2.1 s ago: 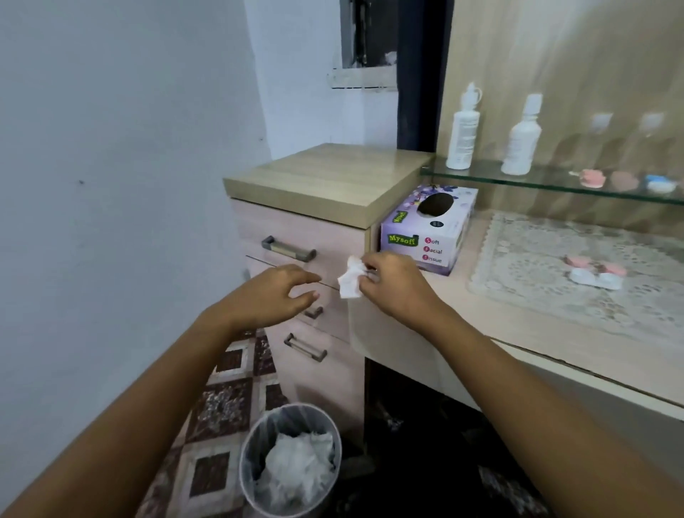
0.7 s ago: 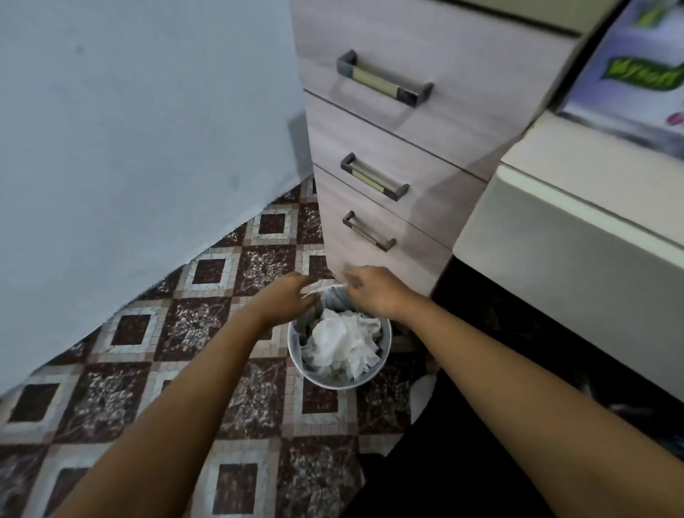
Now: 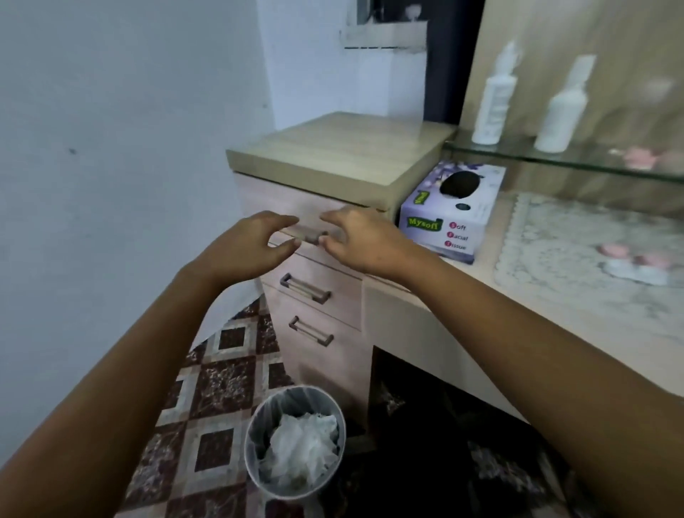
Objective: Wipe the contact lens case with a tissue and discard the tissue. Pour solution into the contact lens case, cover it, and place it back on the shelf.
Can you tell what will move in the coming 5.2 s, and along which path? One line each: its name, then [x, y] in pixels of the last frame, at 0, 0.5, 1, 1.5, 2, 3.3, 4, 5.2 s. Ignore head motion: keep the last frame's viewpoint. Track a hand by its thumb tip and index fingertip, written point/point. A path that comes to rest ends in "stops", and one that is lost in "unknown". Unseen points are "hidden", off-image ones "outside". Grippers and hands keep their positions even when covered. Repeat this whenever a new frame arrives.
small white solution bottle: [561, 120] [561, 120] [561, 120] [561, 120] [561, 120] [613, 125] [570, 223] [565, 225]
white bottle cap: [581, 68] [581, 68] [581, 68] [581, 68] [581, 68] [619, 66] [582, 185] [591, 179]
left hand: [300, 239]/[299, 214] [503, 183]/[506, 155] [651, 243]/[650, 215] [628, 273]/[619, 265] [634, 225]/[626, 206] [646, 129]/[605, 116] [594, 236]/[572, 215] [592, 237]/[572, 220]
right hand: [320, 234]/[320, 214] [543, 192]/[534, 165] outside [657, 275]/[660, 263] [654, 275]/[653, 263] [658, 277]/[658, 261] [673, 231]/[671, 221] [563, 178]/[581, 162]

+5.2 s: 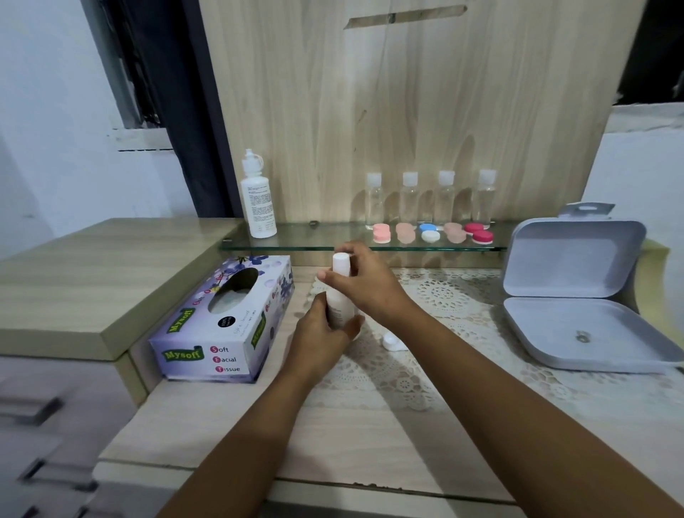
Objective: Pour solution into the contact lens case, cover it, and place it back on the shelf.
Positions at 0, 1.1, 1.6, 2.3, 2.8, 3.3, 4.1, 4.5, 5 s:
small white solution bottle: [341, 307] [343, 304] [344, 304] [343, 304] [343, 303] [345, 307] [358, 317] stops
white bottle cap: [342, 264] [350, 239] [366, 292] [365, 298] [365, 298] hidden hidden hidden hidden
left hand: [363, 315]/[346, 299] [362, 315]/[347, 296] [362, 316]/[344, 292] [363, 316]/[343, 291] [362, 314]/[343, 291] [357, 324]/[348, 284] [321, 337]/[348, 303] [320, 331]/[351, 298] [321, 331]/[353, 299]
right hand: [314, 270]/[331, 249] [344, 243]/[344, 229] [367, 290]/[363, 285] [399, 313]/[401, 297] [409, 340]/[411, 328] stops

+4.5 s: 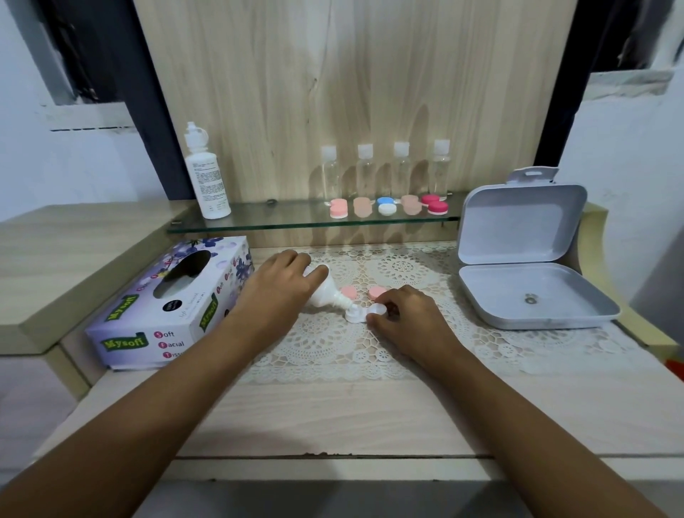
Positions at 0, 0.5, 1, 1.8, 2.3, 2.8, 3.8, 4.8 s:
small white solution bottle: [321, 292] [322, 292] [321, 292] [334, 287] [338, 290] [339, 289] [329, 281] [297, 260]
left hand: [278, 310]/[309, 275] [280, 311]/[311, 277] [283, 314]/[310, 278] [294, 303]/[322, 270] [299, 302]/[327, 272] [303, 301]/[329, 272] [315, 303]/[322, 264] [324, 269]/[295, 253]
right hand: [371, 312]/[372, 300] [371, 312]/[372, 297] [370, 311]/[371, 301] [368, 314]/[368, 311] [367, 315]/[372, 318] [365, 314]/[372, 316] [367, 314]/[369, 305] [367, 313]/[370, 302]

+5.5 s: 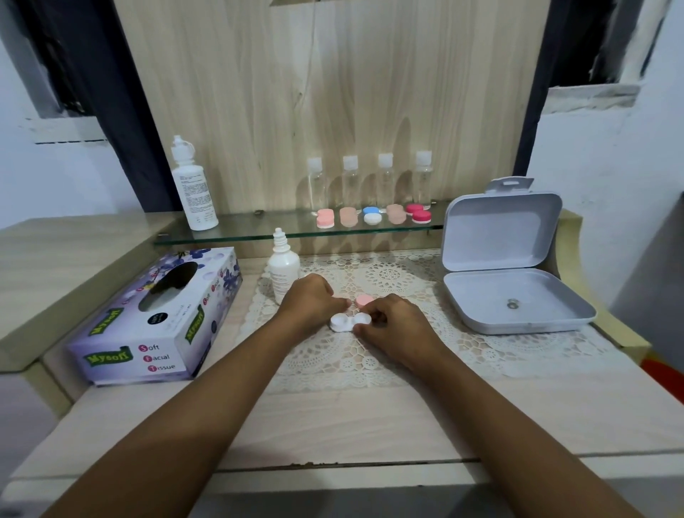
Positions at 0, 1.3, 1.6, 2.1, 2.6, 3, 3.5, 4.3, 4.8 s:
pink lens case lid: [344, 300] [339, 320] stops
pink lens case lid: [364, 299] [364, 299] [364, 299] [364, 299] [364, 299] [364, 301] [364, 303] [362, 317] [363, 316]
left hand: [349, 300]/[333, 303] [345, 328]/[355, 313] [344, 322]/[351, 300] [344, 322]/[351, 297] [344, 322]/[346, 304] [345, 323]/[348, 311] stops
right hand: [355, 321]/[356, 316] [352, 323]/[356, 311] [352, 322]/[356, 309] [353, 320]/[356, 311] [354, 313]/[358, 302] [372, 298]/[370, 282] [363, 305]/[360, 289] [353, 323]/[362, 308] [351, 322]/[362, 311]

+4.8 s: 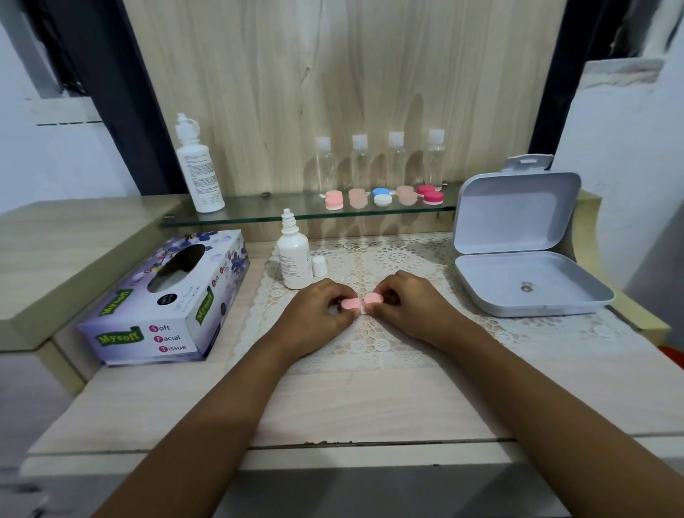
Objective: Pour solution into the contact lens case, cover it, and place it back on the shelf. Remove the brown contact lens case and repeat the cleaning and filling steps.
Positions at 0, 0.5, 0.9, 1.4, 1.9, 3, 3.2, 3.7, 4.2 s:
white contact lens case: [362, 308] [363, 308] [363, 308] [362, 308] [361, 303] [312, 201] [312, 201] hidden hidden
left hand: [359, 306]/[360, 294] [359, 306]/[362, 294] [358, 306]/[361, 295] [359, 307]/[362, 294] [356, 304]/[360, 293] [315, 199]/[300, 209] [319, 201]/[300, 209] [340, 195]/[322, 192] [338, 190]/[324, 189]
right hand: [361, 305]/[372, 294] [376, 295]/[368, 291] [375, 302]/[365, 289] [367, 306]/[372, 292] [371, 301]/[383, 299] [374, 304]/[395, 311] stops

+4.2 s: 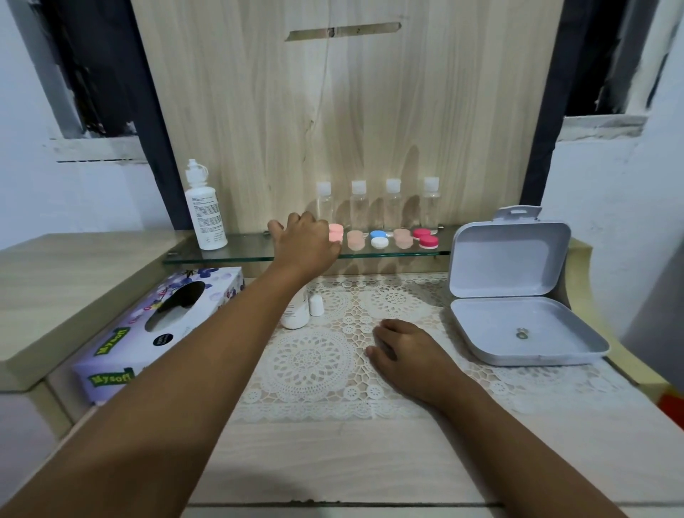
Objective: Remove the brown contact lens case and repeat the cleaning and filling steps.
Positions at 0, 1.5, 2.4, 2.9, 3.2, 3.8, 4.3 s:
white contact lens case: [335, 236] [364, 351] stops
pink lens case lid: hidden [353, 346] [355, 346] [354, 346] [354, 346] [355, 346] [352, 330]
left hand: [336, 233]/[324, 231] [358, 350]/[362, 335] [358, 352]/[362, 337] [366, 357]/[348, 341] [352, 356]/[361, 326] [350, 356]/[362, 336] [353, 333]/[359, 318]
right hand: [369, 345]/[387, 355] [369, 348]/[364, 338] stops

